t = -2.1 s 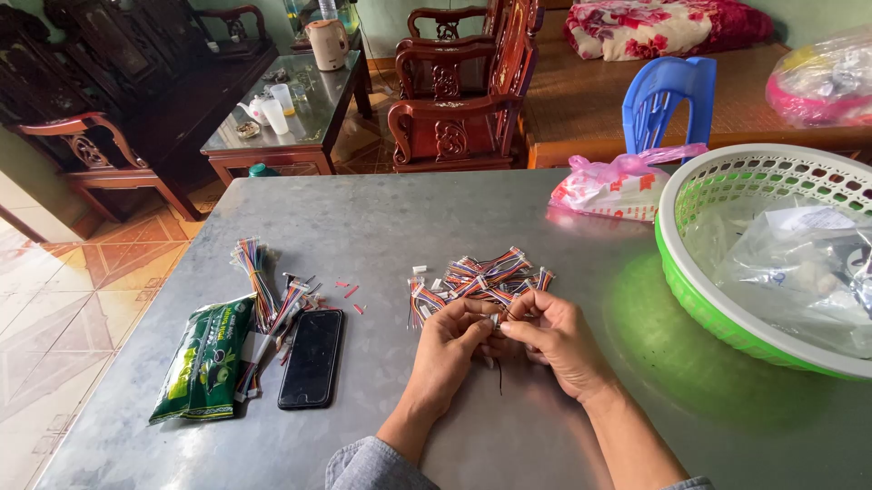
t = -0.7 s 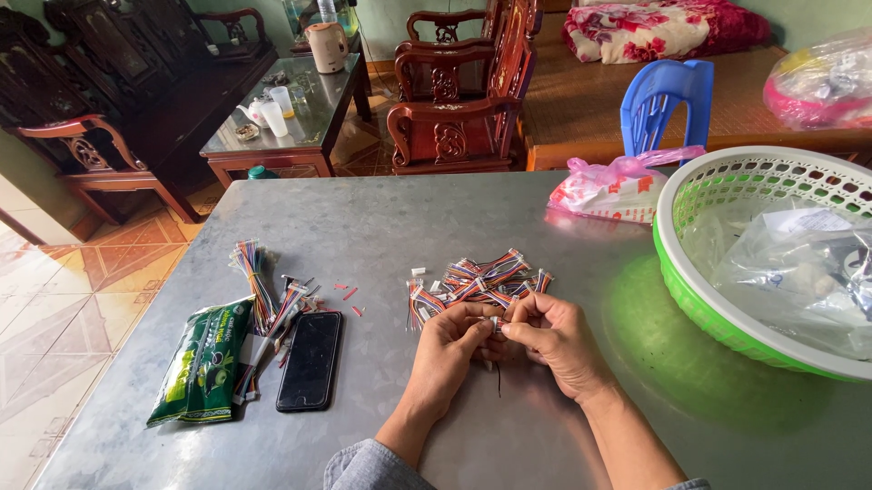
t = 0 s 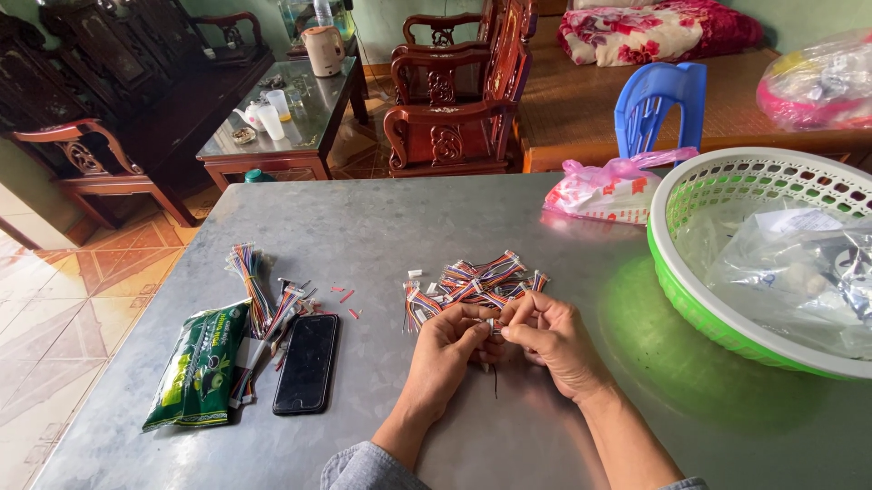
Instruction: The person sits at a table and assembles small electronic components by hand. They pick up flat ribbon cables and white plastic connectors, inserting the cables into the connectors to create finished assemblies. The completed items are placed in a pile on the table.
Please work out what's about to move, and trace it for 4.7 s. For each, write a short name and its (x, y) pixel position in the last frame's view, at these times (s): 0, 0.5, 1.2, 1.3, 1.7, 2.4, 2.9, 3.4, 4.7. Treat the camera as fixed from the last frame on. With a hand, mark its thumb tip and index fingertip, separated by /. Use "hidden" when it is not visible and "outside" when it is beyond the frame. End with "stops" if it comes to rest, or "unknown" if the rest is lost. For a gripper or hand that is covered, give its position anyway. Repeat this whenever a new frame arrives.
multicolored ribbon cable: (504, 327) (503, 324) (581, 299) (577, 300) hidden hidden (587, 321) stops
multicolored ribbon cable: hidden hidden (531, 296) (531, 296) (529, 296) (534, 300) (490, 304) stops
left hand: (486, 325)/(498, 322) (488, 326)/(501, 324) (450, 297)/(466, 303) (441, 293)/(459, 301) (446, 293)/(469, 315) (475, 312)/(489, 302) (486, 318)/(488, 331) (487, 327)/(490, 339) (473, 309)/(479, 304)
right hand: (505, 331)/(520, 335) (502, 332)/(520, 337) (580, 295)/(590, 297) (576, 301)/(588, 296) (541, 311)/(518, 295) (542, 290)/(546, 282) (500, 306)/(494, 299) (498, 309)/(496, 305) (501, 316)/(504, 320)

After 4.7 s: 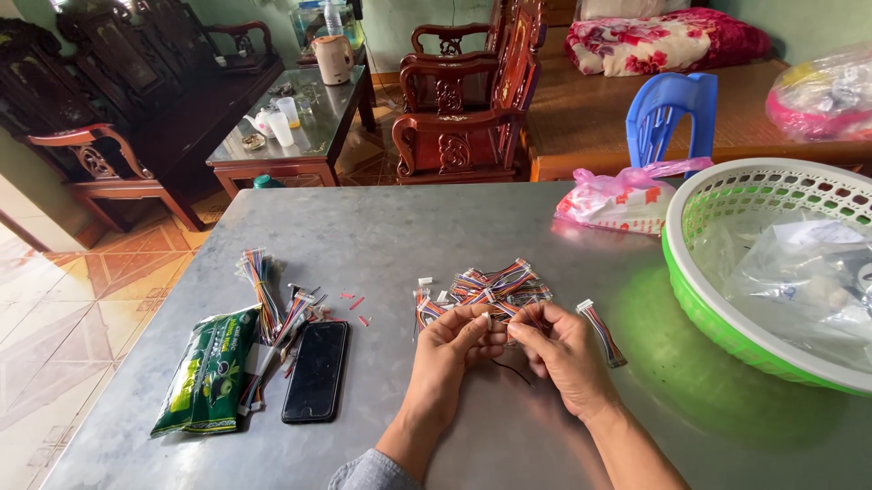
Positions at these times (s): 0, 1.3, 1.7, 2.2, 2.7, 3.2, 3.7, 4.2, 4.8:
multicolored ribbon cable: (505, 316) (507, 324) (510, 322) (519, 321) stops
white plastic connector: (486, 318) (484, 325) (498, 329) stops
left hand: (485, 319)/(492, 314) (486, 324)/(499, 316) (496, 321)/(499, 332) (496, 338)/(505, 323) (494, 340)/(507, 321) (504, 327)/(506, 334) (505, 328)/(505, 335) (496, 343)/(506, 323) (496, 342)/(508, 321)
right hand: (513, 326)/(516, 330) (501, 342)/(504, 346) (507, 332)/(511, 339) (516, 335)/(522, 334) (512, 340)/(521, 340) (509, 339)/(516, 340) (509, 342)/(516, 339) (519, 339)/(525, 337) (511, 340)/(523, 344)

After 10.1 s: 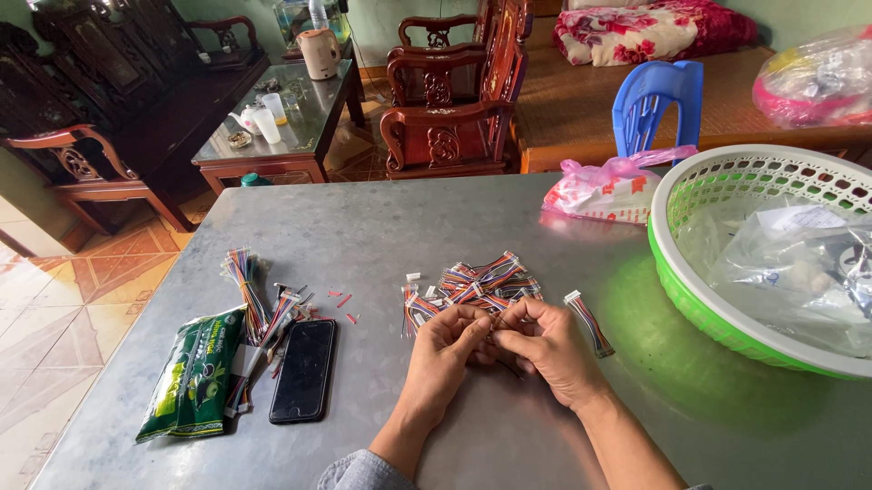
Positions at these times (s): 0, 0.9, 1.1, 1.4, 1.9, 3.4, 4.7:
multicolored ribbon cable: (504, 321) (506, 322) (505, 323) (504, 320) (502, 323) (502, 327) (569, 305)
white plastic connector: (489, 324) (489, 325) (490, 326) (487, 324) (491, 327) (490, 329) (561, 295)
left hand: (489, 319)/(491, 327) (486, 326)/(496, 318) (487, 327)/(496, 320) (483, 326)/(491, 318) (485, 321)/(496, 325) (485, 326)/(498, 323) (417, 298)/(424, 292)
right hand: (496, 335)/(505, 337) (504, 329)/(511, 334) (502, 329)/(513, 334) (496, 328)/(506, 329) (501, 326)/(507, 330) (506, 326)/(515, 336) (547, 298)/(553, 290)

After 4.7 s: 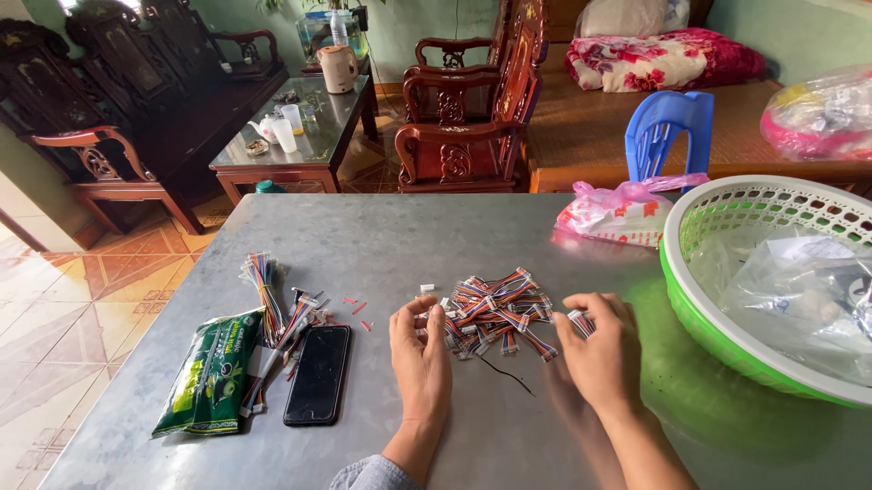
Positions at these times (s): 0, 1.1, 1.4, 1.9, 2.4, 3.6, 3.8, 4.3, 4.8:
multicolored ribbon cable: hidden (537, 307) (514, 314) (524, 316) (531, 326) (548, 322) (547, 312) (529, 326) (526, 325)
white plastic connector: hidden hidden hidden hidden hidden (500, 362) (500, 357) (498, 343) (497, 329)
left hand: (435, 310)/(441, 305) (471, 316)/(474, 348) (503, 340)/(509, 338) (496, 353)/(498, 364) (517, 351)/(515, 371) (508, 368)/(497, 360) (504, 364)/(501, 360) (498, 341)/(499, 339) (492, 330)/(495, 331)
right hand: (560, 316)/(567, 309) (539, 315)/(536, 319) (510, 336)/(510, 340) (511, 334)/(513, 345) (514, 329)/(523, 345) (539, 311)/(541, 322) (533, 320)/(541, 329) (512, 336)/(513, 340) (518, 337)/(509, 333)

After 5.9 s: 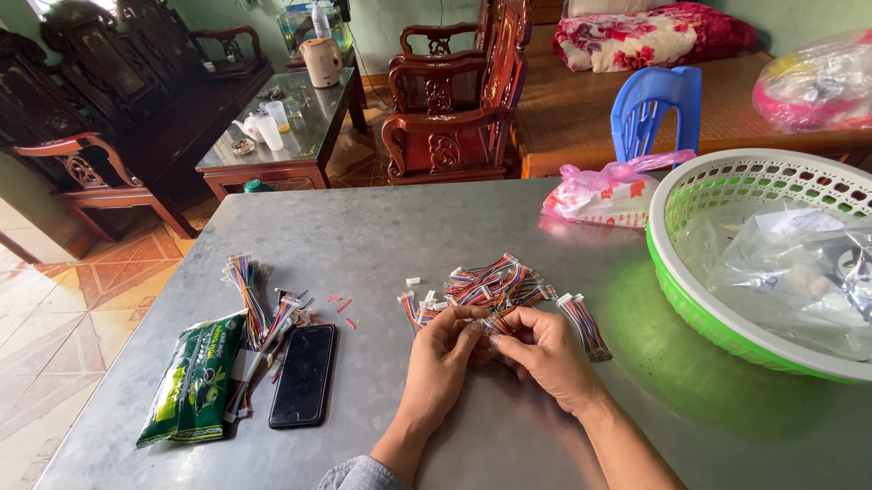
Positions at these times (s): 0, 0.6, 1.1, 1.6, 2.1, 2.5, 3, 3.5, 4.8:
white plastic connector: (477, 323) (489, 326) stops
left hand: (475, 325)/(489, 317) (486, 320)/(487, 331) (483, 332)/(493, 314) (482, 333)/(494, 314) (489, 324)/(492, 333) (488, 325)/(493, 334) (487, 339)/(498, 317) stops
right hand: (490, 336)/(494, 343) (493, 333)/(503, 333) (504, 335)/(512, 338) (495, 339)/(501, 340) (493, 334)/(501, 341) (499, 333)/(507, 334) (504, 335)/(514, 339) stops

